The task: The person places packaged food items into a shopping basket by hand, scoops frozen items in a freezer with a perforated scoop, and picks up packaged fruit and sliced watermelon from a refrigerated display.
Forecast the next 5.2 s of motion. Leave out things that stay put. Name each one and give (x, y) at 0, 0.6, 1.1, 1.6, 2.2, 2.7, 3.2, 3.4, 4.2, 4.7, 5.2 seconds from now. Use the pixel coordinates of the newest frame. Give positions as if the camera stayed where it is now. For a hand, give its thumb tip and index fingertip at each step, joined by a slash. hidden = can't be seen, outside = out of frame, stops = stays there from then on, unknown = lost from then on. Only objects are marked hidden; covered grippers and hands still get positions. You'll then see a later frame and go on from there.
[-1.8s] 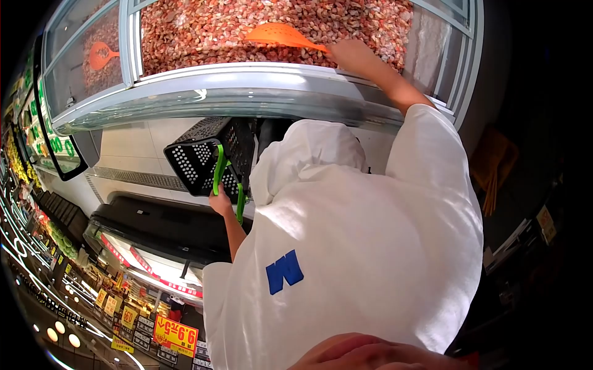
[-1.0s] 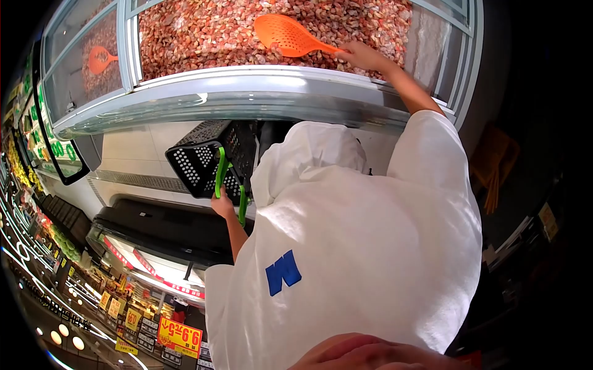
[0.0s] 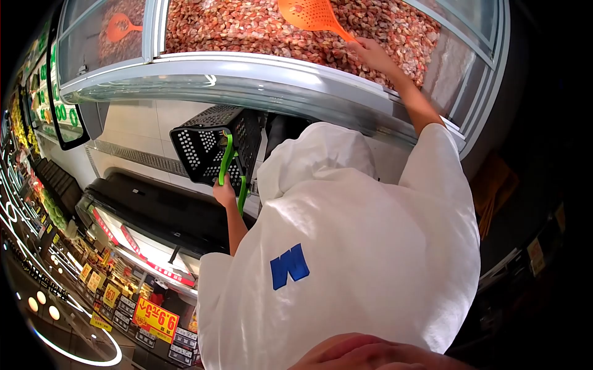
orange perforated scoop: (313, 13) (310, 6) (276, 16) (262, 19) (255, 20) (265, 19) (270, 19) (272, 17) outside outside outside
black shopping basket with green handles: (216, 146) (213, 146) (212, 146) (211, 146) (211, 146) (211, 146) (211, 146) (211, 146) (193, 148) (177, 138) (170, 135)
left hand: (226, 174)/(225, 179) (226, 173)/(225, 179) (226, 175)/(226, 181) (227, 173)/(225, 180) (227, 173)/(225, 180) (226, 173)/(225, 180) (226, 173)/(225, 179) (226, 173)/(225, 179) (224, 171)/(222, 176) (207, 168)/(208, 174) (189, 162)/(191, 169)
right hand: (349, 44)/(350, 51) (342, 30)/(338, 36) (314, 37)/(320, 45) (306, 35)/(312, 36) (308, 34)/(308, 32) (308, 28)/(315, 35) (312, 34)/(317, 40) (314, 36)/(319, 43) (253, 10)/(255, 17) outside/(215, 0) outside

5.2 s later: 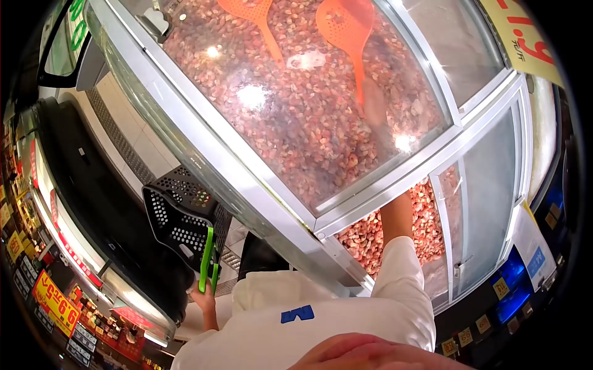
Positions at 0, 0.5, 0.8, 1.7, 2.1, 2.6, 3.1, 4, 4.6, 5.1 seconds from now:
orange perforated scoop: (347, 30) (321, 18) (313, 18) (297, 9) (309, 19) (303, 22) (304, 29) (298, 31) (307, 28) (311, 28)
left hand: (207, 280)/(206, 285) (205, 273)/(207, 277) stops
right hand: (366, 81)/(357, 90) (342, 67)/(337, 72) (331, 63)/(332, 70) (319, 49)/(318, 43) (327, 71)/(329, 61) (317, 73)/(318, 68) (324, 84)/(322, 77) (325, 82)/(321, 77) (340, 84)/(340, 74) (345, 84)/(339, 81)

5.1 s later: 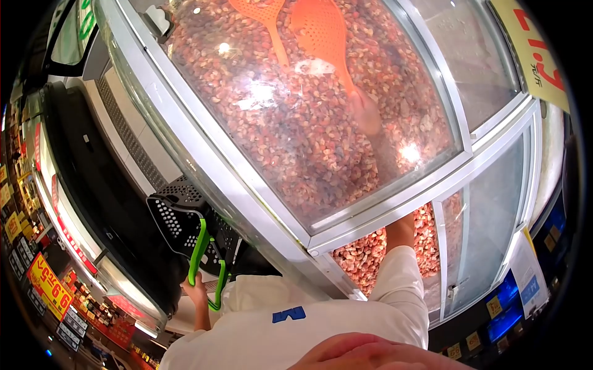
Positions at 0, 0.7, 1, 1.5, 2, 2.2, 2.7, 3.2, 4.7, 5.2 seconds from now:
orange perforated scoop: (322, 33) (323, 13) (316, 13) (305, 9) (309, 13) (316, 13) (312, 36) (317, 31) (412, 220) (422, 277)
black shopping basket with green handles: (188, 223) (188, 223) (189, 223) (187, 224) (187, 223) (187, 223) (188, 223) (188, 223) (191, 262) (211, 284)
right hand: (353, 95)/(348, 90) (343, 55)/(340, 51) (334, 65)/(337, 60) (315, 66)/(322, 56) (330, 64)/(327, 58) (338, 65)/(335, 61) (344, 100)/(342, 90) (346, 89)/(342, 84) (396, 261)/(392, 258) (399, 297)/(396, 298)

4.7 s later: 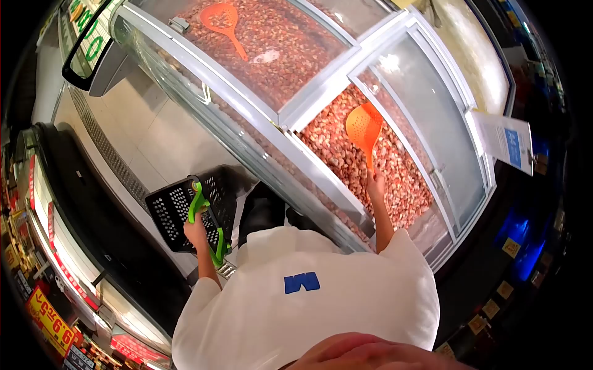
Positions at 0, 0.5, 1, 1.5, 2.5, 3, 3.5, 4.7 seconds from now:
orange perforated scoop: (365, 130) (405, 186) (403, 182) stops
black shopping basket with green handles: (190, 211) (210, 236) (233, 238) (235, 241) (215, 252) (199, 251) (160, 224) (111, 129)
sliding glass freezer lid: (426, 125) (426, 125) (426, 125) (433, 134) (392, 166) (394, 169) (391, 162) (391, 173)
sliding glass freezer lid: (255, 48) (255, 48) (255, 48) (255, 48) (255, 48) (255, 48) (255, 48) (228, 34)
left hand: (196, 213)/(197, 219) (200, 212)/(202, 221) (240, 238)/(229, 237) (245, 244)/(233, 241) (246, 246)/(234, 243) (246, 253)/(237, 252) (209, 237)/(203, 236) (116, 156)/(113, 162)
right hand: (370, 169)/(366, 170) (397, 221)/(396, 225) (388, 218)/(388, 216) (430, 181)/(437, 178) (394, 217)/(399, 218) (394, 219)/(395, 223) (392, 216)/(396, 218) (186, 34)/(192, 31)

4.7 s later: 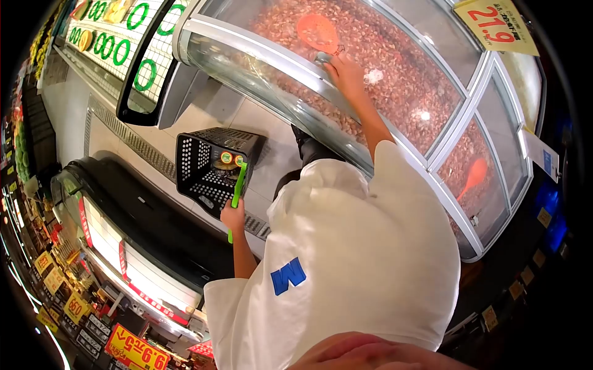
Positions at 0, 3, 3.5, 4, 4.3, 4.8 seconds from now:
black shopping basket with green handles: (218, 168) hidden (221, 146) (221, 148) (219, 150) (212, 155)
sliding glass freezer lid: (361, 65) hidden (381, 29) (367, 33) (355, 45) (350, 47)

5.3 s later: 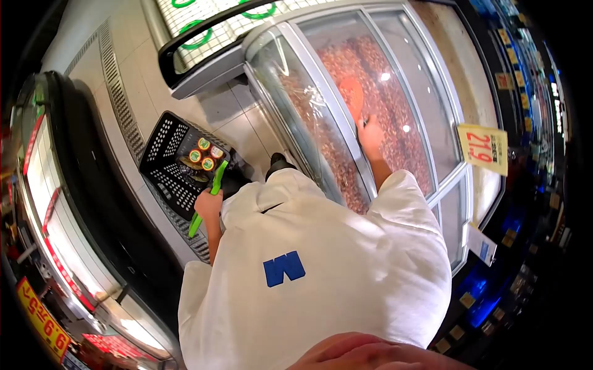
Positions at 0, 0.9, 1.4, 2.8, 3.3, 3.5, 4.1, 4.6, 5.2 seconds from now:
black shopping basket with green handles: (187, 163) (131, 140) (122, 106) (114, 31) (122, 17) (128, 15) outside stops
left hand: (220, 190)/(211, 192) (155, 155)/(152, 153) (132, 128)/(130, 126) (118, 32)/(117, 33) (120, 19)/(119, 19) (123, 17)/(121, 18) outside outside outside
right hand: (361, 119)/(369, 121) (152, 163)/(134, 154) (129, 131)/(116, 120) (114, 37)/(118, 33) outside outside outside outside outside

